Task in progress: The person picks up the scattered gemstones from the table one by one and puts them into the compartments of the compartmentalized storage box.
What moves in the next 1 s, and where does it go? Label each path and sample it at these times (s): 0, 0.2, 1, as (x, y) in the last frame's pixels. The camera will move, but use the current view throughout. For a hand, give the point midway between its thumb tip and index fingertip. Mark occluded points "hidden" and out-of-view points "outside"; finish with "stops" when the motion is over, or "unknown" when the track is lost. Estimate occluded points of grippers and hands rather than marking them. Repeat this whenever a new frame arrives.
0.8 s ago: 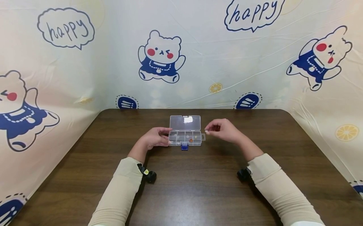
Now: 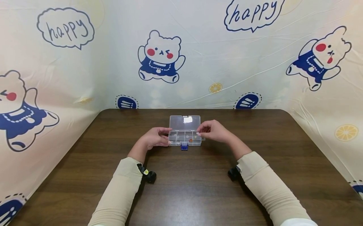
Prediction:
small white gemstone: (198, 133) (197, 135) (197, 140)

